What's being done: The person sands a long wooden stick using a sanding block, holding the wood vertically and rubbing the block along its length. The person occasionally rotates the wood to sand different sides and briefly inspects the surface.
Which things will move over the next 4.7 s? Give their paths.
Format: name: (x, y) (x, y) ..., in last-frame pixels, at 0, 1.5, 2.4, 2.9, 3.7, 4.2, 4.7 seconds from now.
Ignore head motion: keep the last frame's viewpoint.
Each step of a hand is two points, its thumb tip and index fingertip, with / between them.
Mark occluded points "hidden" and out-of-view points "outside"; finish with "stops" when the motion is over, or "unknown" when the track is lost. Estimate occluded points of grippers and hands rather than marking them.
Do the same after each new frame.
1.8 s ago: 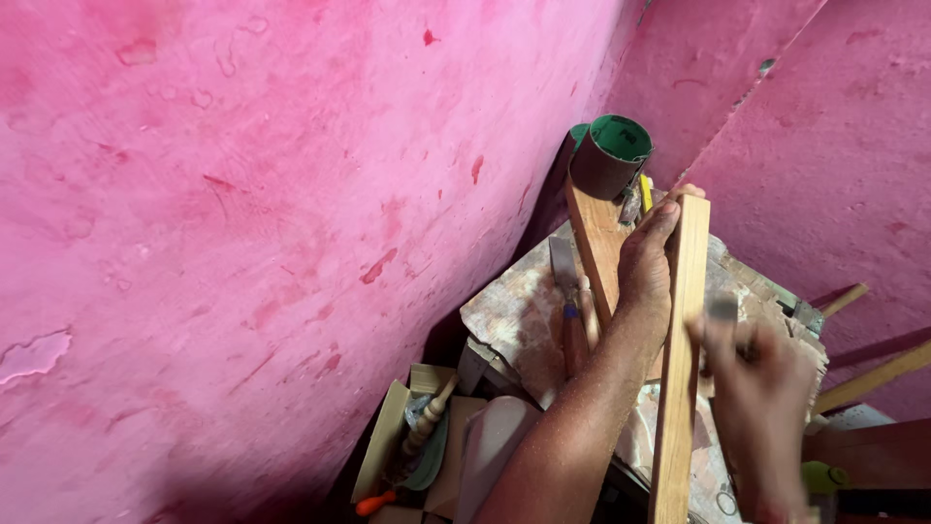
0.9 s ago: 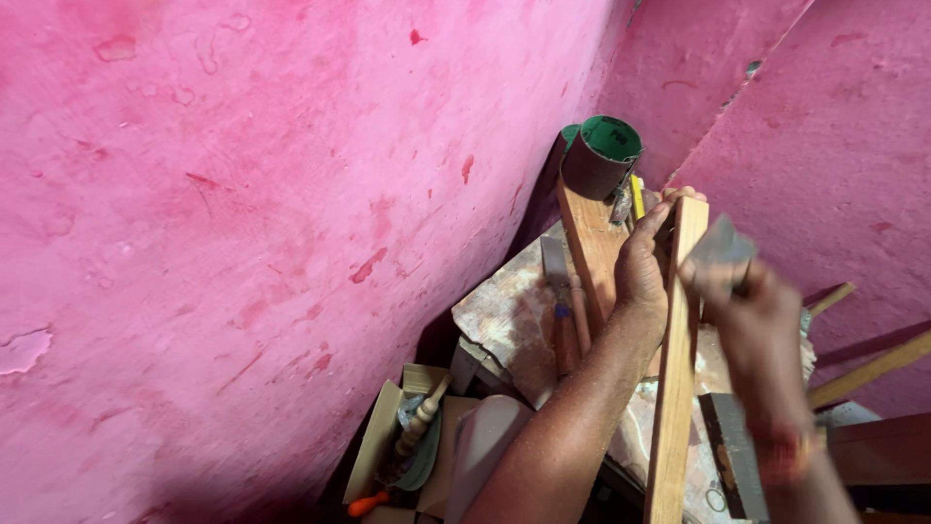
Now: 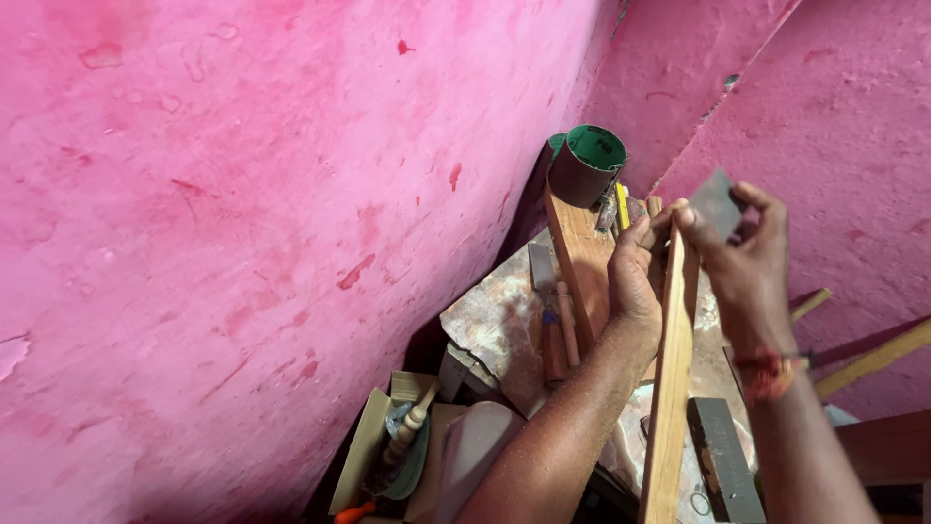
grey-brown sanding pad: (713, 210) (703, 385) (720, 347) (705, 235) (705, 233) (712, 265) (710, 343)
left hand: (638, 220)/(682, 208) (628, 222)/(670, 205) (638, 226)/(681, 211) (645, 223)/(661, 209) (654, 228)/(659, 214) (671, 231)/(674, 212) (658, 232)/(662, 219)
right hand: (679, 216)/(741, 191) (667, 397)/(731, 355) (687, 373)/(690, 373) (674, 257)/(680, 259) (675, 250)/(684, 262) (681, 294)/(687, 301) (677, 367)/(680, 373)

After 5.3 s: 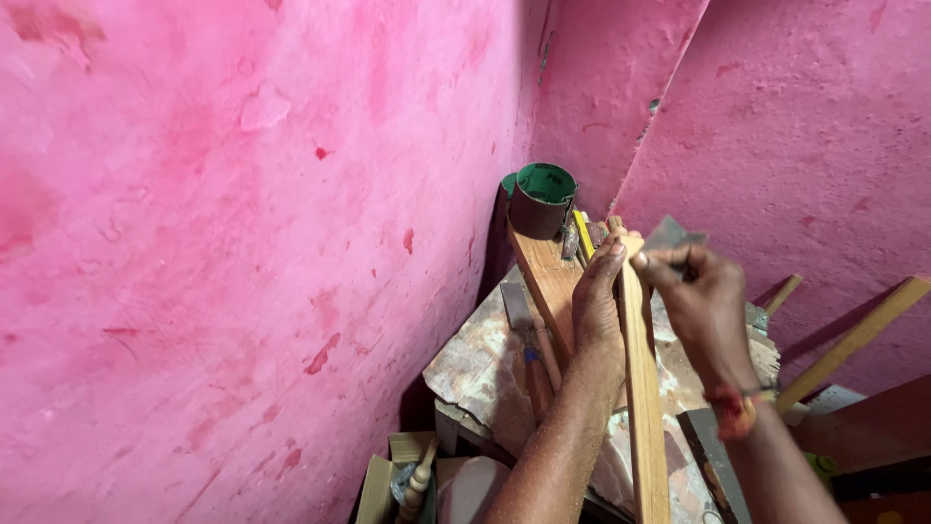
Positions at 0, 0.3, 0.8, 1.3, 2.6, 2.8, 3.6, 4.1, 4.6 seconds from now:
long light wooden stick: (642, 384) (651, 390) (642, 403) (648, 410) (643, 409) (640, 407) (636, 414) (659, 412) (655, 401)
grey-brown sanding pad: (671, 245) (689, 422) (662, 231) (691, 496) (658, 316) (664, 356) (658, 342) (695, 360) (700, 473)
left hand: (619, 251)/(622, 238) (621, 251)/(625, 235) (612, 257)/(623, 234) (608, 252)/(619, 231) (586, 250)/(610, 228) (580, 244)/(604, 225) (577, 252)/(605, 232) (607, 248)/(637, 229) (596, 245)/(626, 226)
right hand: (641, 263)/(649, 269) (654, 450)/(664, 454) (631, 242)/(637, 244) outside (631, 340)/(644, 347) (636, 387)/(651, 395) (634, 369)/(649, 379) (671, 385)/(686, 392) (662, 502)/(678, 508)

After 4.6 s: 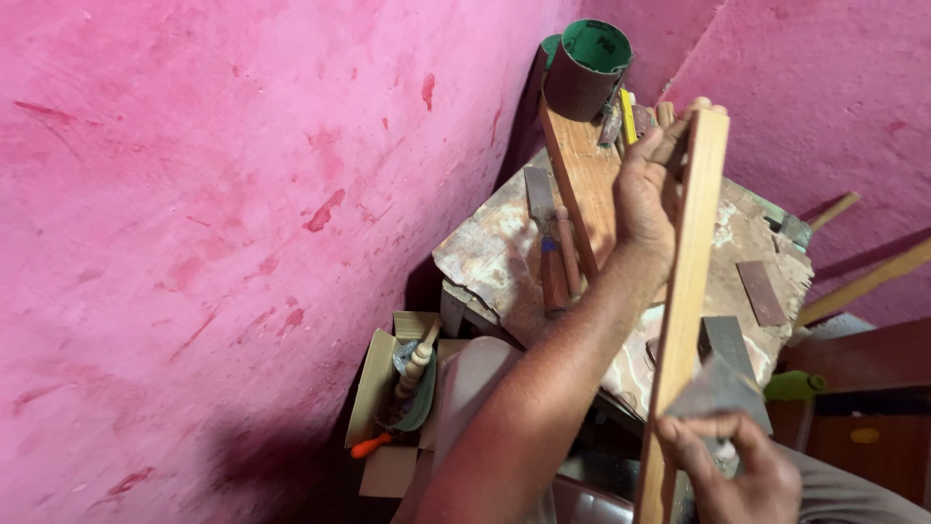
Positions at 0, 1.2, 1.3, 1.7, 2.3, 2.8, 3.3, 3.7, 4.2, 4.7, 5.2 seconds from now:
long light wooden stick: (681, 319) (675, 313) (654, 311) (667, 319) (756, 333) (692, 303) (701, 302) (698, 294) (682, 299) (668, 290) (674, 282)
grey-brown sanding pad: (716, 396) (797, 263) (781, 270) (838, 271) outside (923, 307) (786, 309) (739, 308) (726, 320) (719, 324) (732, 305)
left hand: (655, 130)/(696, 112) (702, 140)/(686, 78) (674, 128)/(671, 84) (689, 127)/(707, 177) (820, 226)/(794, 225) (711, 149)/(729, 208) (725, 149)/(752, 195) (719, 154)/(753, 194) (703, 90)/(717, 59) (682, 74)/(707, 66) (688, 66)/(709, 57)
right hand: (667, 418)/(683, 425) (788, 280)/(794, 262) (783, 285)/(789, 261) (843, 289)/(853, 228) outside/(927, 269) outside/(907, 262) (778, 290)/(759, 272) (720, 298)/(706, 323) (704, 307)/(669, 325) (708, 311)/(690, 315) (705, 286)/(694, 294)

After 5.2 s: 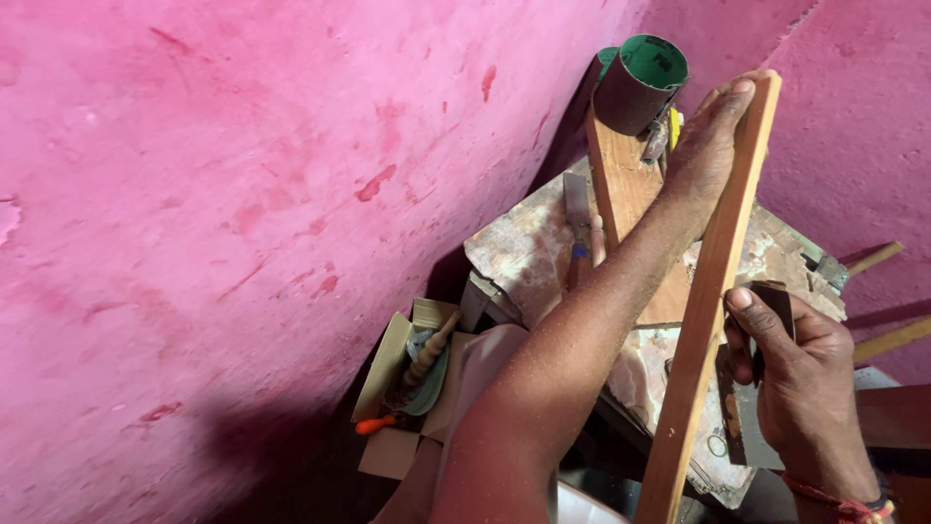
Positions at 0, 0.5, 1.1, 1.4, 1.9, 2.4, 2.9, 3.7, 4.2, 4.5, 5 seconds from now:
grey-brown sanding pad: (768, 323) (757, 346) (760, 331) (747, 394) (759, 274) (759, 304) (739, 417) (757, 379) (780, 229) (755, 360) (793, 200)
left hand: (747, 90)/(768, 84) (749, 100)/(768, 98) (752, 110)/(774, 111) (751, 104)/(771, 99) (728, 118)/(749, 108) (746, 119)/(770, 104) (752, 117)/(777, 100) (743, 124)/(769, 105) (737, 127)/(763, 109) (743, 122)/(770, 102) (736, 120)/(766, 104)
right hand: (742, 301)/(729, 309) (724, 331)/(729, 332) (728, 316)/(741, 328) (717, 383)/(728, 397) (735, 266)/(741, 288) (728, 289)/(744, 316) (707, 386)/(718, 409) (723, 361)/(733, 394) (751, 221)/(759, 254) (722, 345)/(733, 375) (764, 192)/(768, 219)

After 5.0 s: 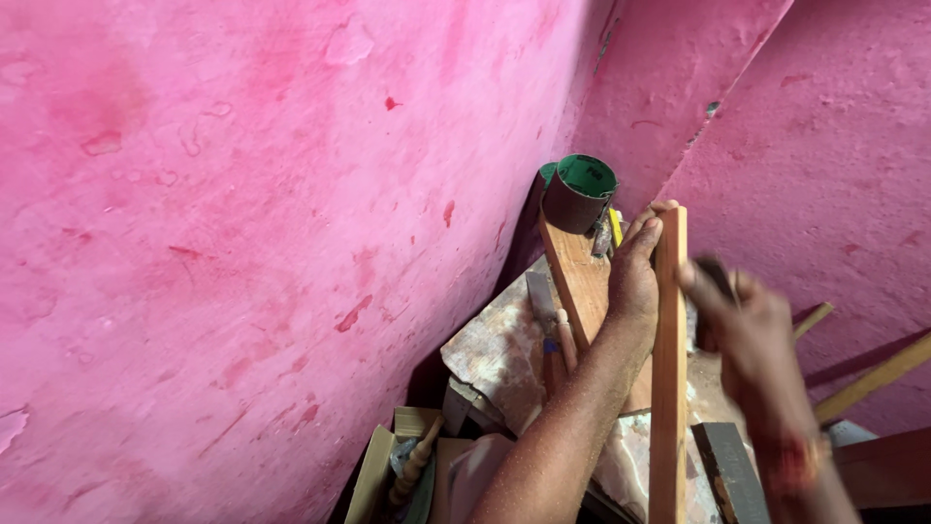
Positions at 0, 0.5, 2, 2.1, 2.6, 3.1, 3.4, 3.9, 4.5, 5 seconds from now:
long light wooden stick: (669, 367) (678, 368) (679, 367) (676, 368) (677, 372) (683, 370) (681, 376) (678, 380) (677, 386) (687, 390)
grey-brown sanding pad: (713, 285) (715, 273) (717, 386) (714, 311) (717, 377) (718, 240) (718, 290) (717, 342) (717, 474) (723, 252)
left hand: (653, 222)/(673, 207) (661, 231)/(683, 214) (663, 228)/(682, 208) (664, 233)/(685, 210) (665, 236)/(684, 214) (666, 234)/(687, 211) (665, 238)/(687, 215) (663, 238)/(680, 217) (661, 241)/(681, 218) (672, 239)/(693, 218)
right hand: (689, 281)/(697, 302) (686, 266)/(697, 290) (688, 376)/(697, 396) (692, 305)/(699, 322) (689, 372)/(693, 384) (691, 233)/(691, 250) (694, 286)/(687, 303) (695, 338)/(698, 340) (684, 462)/(693, 451) (695, 242)/(693, 257)

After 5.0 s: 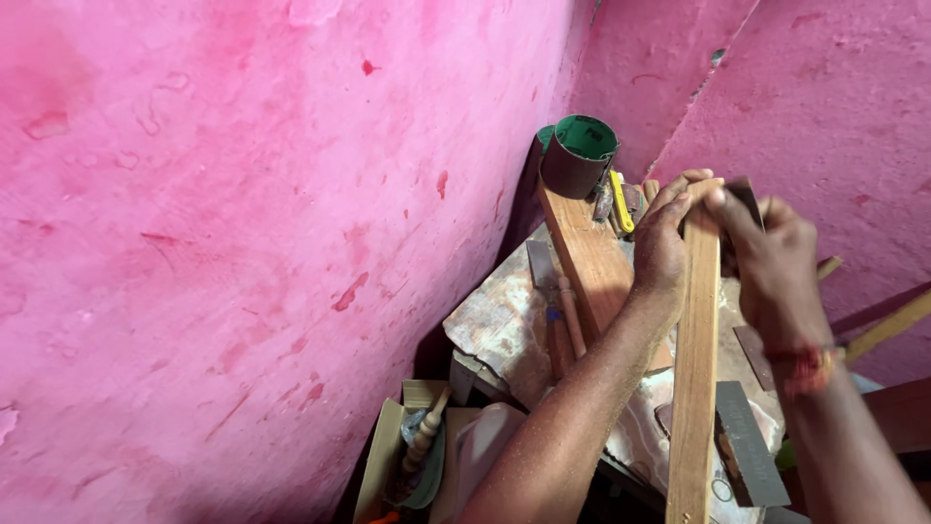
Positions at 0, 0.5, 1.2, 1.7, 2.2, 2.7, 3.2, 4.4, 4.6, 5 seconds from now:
long light wooden stick: (697, 354) (697, 352) (699, 354) (708, 348) (700, 337) (679, 345) (685, 346) (684, 344) (675, 348) (695, 348)
grey-brown sanding pad: (740, 208) (730, 492) (742, 281) (748, 308) (814, 260) (738, 350) (729, 346) (726, 397) (720, 324) (738, 434)
left hand: (684, 197)/(708, 173) (682, 191)/(702, 164) (687, 192)/(709, 169) (697, 199)/(719, 174) (689, 169)/(707, 148) (674, 172)/(694, 149) (677, 178)/(691, 159) (676, 174)/(696, 162) (665, 182)/(682, 164) (688, 176)/(708, 165)
right hand: (710, 197)/(707, 215) (704, 458)/(718, 478) (719, 282)/(722, 293) (726, 305)/(723, 309) (788, 240)/(788, 265) (725, 346)/(708, 345) (708, 343)/(692, 342) (703, 392)/(702, 390) (702, 326)/(698, 331) (717, 425)/(714, 423)

